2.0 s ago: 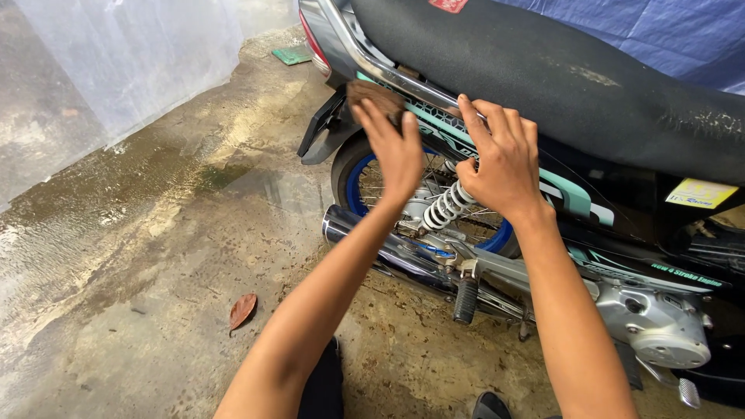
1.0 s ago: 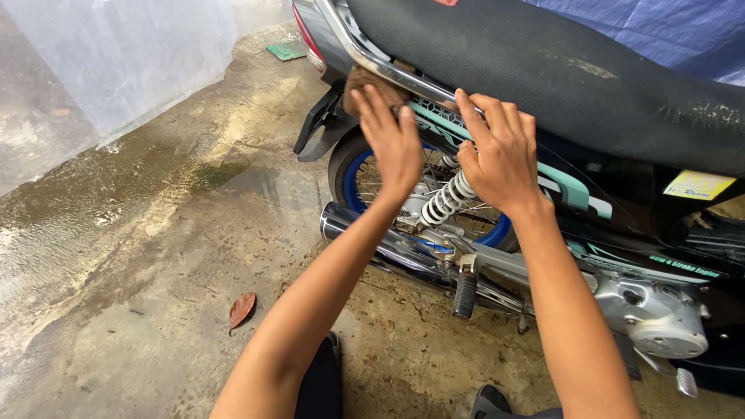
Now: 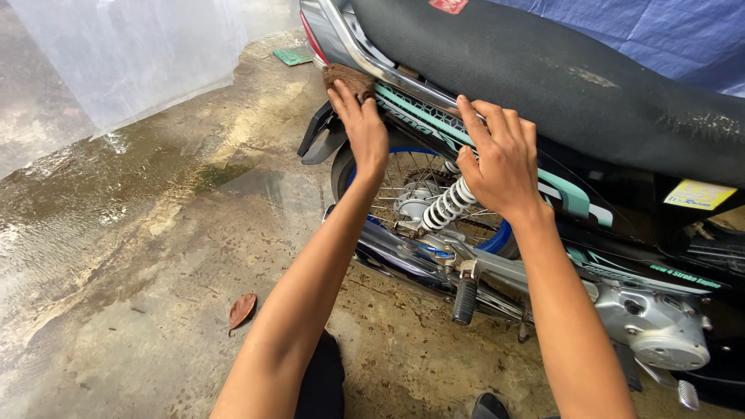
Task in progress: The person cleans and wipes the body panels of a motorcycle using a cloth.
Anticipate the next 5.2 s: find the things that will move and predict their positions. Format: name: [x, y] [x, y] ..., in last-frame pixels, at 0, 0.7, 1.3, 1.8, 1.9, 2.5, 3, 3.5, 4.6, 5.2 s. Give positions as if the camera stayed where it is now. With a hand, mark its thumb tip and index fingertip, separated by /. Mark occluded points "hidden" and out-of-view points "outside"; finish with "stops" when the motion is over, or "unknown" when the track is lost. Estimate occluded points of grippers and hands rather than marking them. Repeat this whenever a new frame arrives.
brown cloth: [348, 83] [392, 109] [383, 100] [386, 101] [388, 102] [386, 101] [401, 110] [360, 91] [405, 114] [353, 81]
left hand: [367, 95]/[333, 80] [433, 122]/[385, 93] [419, 110]/[379, 87] [423, 113]/[379, 93] [428, 113]/[384, 92] [417, 117]/[389, 87] [440, 133]/[405, 100] [387, 104]/[349, 86] [441, 135]/[407, 99] [379, 96]/[342, 71]

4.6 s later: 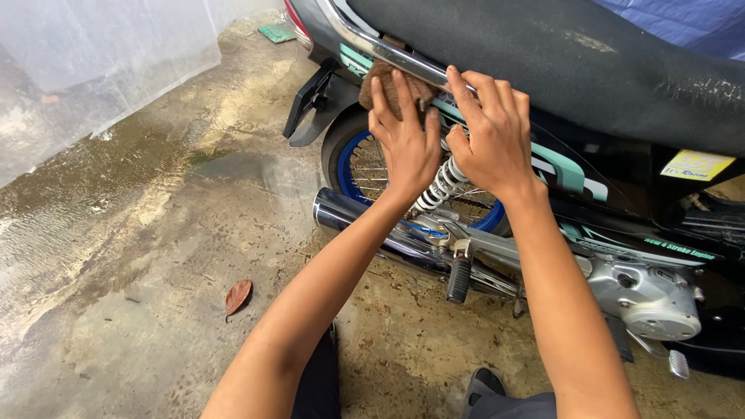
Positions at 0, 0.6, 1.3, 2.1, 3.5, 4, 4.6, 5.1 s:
brown cloth: [396, 90] [340, 55] [321, 44] [322, 47] [326, 54] [359, 70] [380, 86] [367, 76]
left hand: [435, 112]/[398, 72] [368, 71]/[329, 45] [345, 61]/[318, 30] [342, 59]/[313, 32] [351, 61]/[315, 39] [392, 96]/[363, 57] [414, 111]/[373, 75] [404, 95]/[369, 60]

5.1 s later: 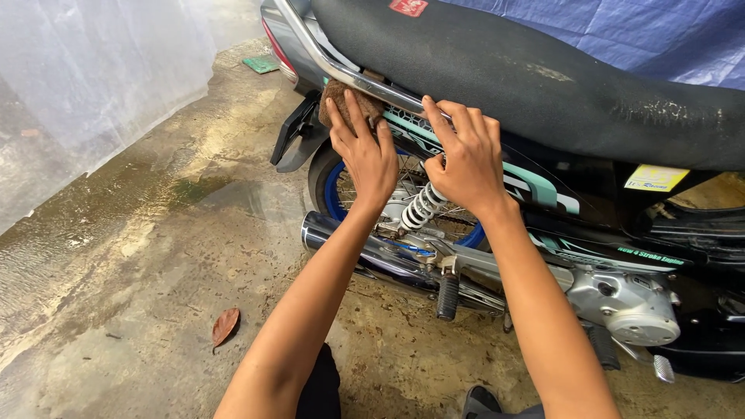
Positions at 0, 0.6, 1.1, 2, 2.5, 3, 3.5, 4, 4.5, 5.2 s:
brown cloth: [349, 106] [374, 123] [357, 121] [345, 111] [352, 118] [365, 120] [354, 114] [396, 133] [401, 127] [378, 121]
left hand: [385, 122]/[350, 92] [411, 149]/[381, 109] [407, 149]/[340, 112] [385, 154]/[333, 98] [382, 159]/[349, 106] [406, 166]/[374, 109] [388, 162]/[358, 105] [395, 155]/[396, 111] [358, 146]/[375, 114] [345, 142]/[349, 113]
right hand: [444, 155]/[426, 101] [444, 146]/[426, 103] [443, 147]/[425, 100] [443, 157]/[425, 102] [439, 151]/[428, 103] [438, 151]/[427, 102] [440, 153]/[429, 104] [431, 154]/[416, 122] [383, 177]/[372, 136] [370, 148]/[355, 124]

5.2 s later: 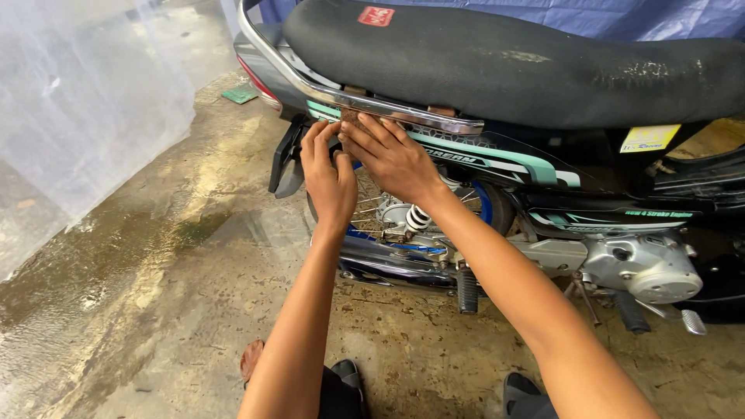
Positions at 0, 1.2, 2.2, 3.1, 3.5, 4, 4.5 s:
brown cloth: [367, 128] [386, 129] [451, 155] [416, 145] [455, 155] [459, 147] [444, 183]
left hand: [337, 154]/[336, 124] [341, 176]/[342, 117] [340, 182]/[340, 120] [348, 179]/[347, 119] [374, 153]/[375, 91] [387, 121]/[381, 81] [363, 128]/[377, 117]
right hand: [363, 156]/[344, 135] [383, 147]/[357, 132] [429, 175]/[411, 165] [403, 166]/[386, 155] [438, 180]/[419, 167] [421, 179]/[412, 155] [413, 214]/[407, 185]

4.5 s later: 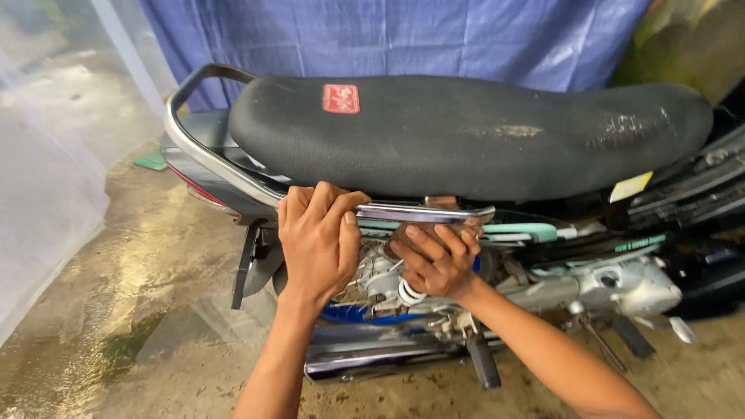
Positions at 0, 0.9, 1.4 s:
brown cloth: [431, 239] [357, 172] [398, 180]
left hand: [352, 213]/[364, 199] [283, 160]/[283, 146] [323, 153]/[329, 134]
right hand: [402, 271]/[394, 243] [354, 192]/[354, 164] [379, 203]/[385, 170]

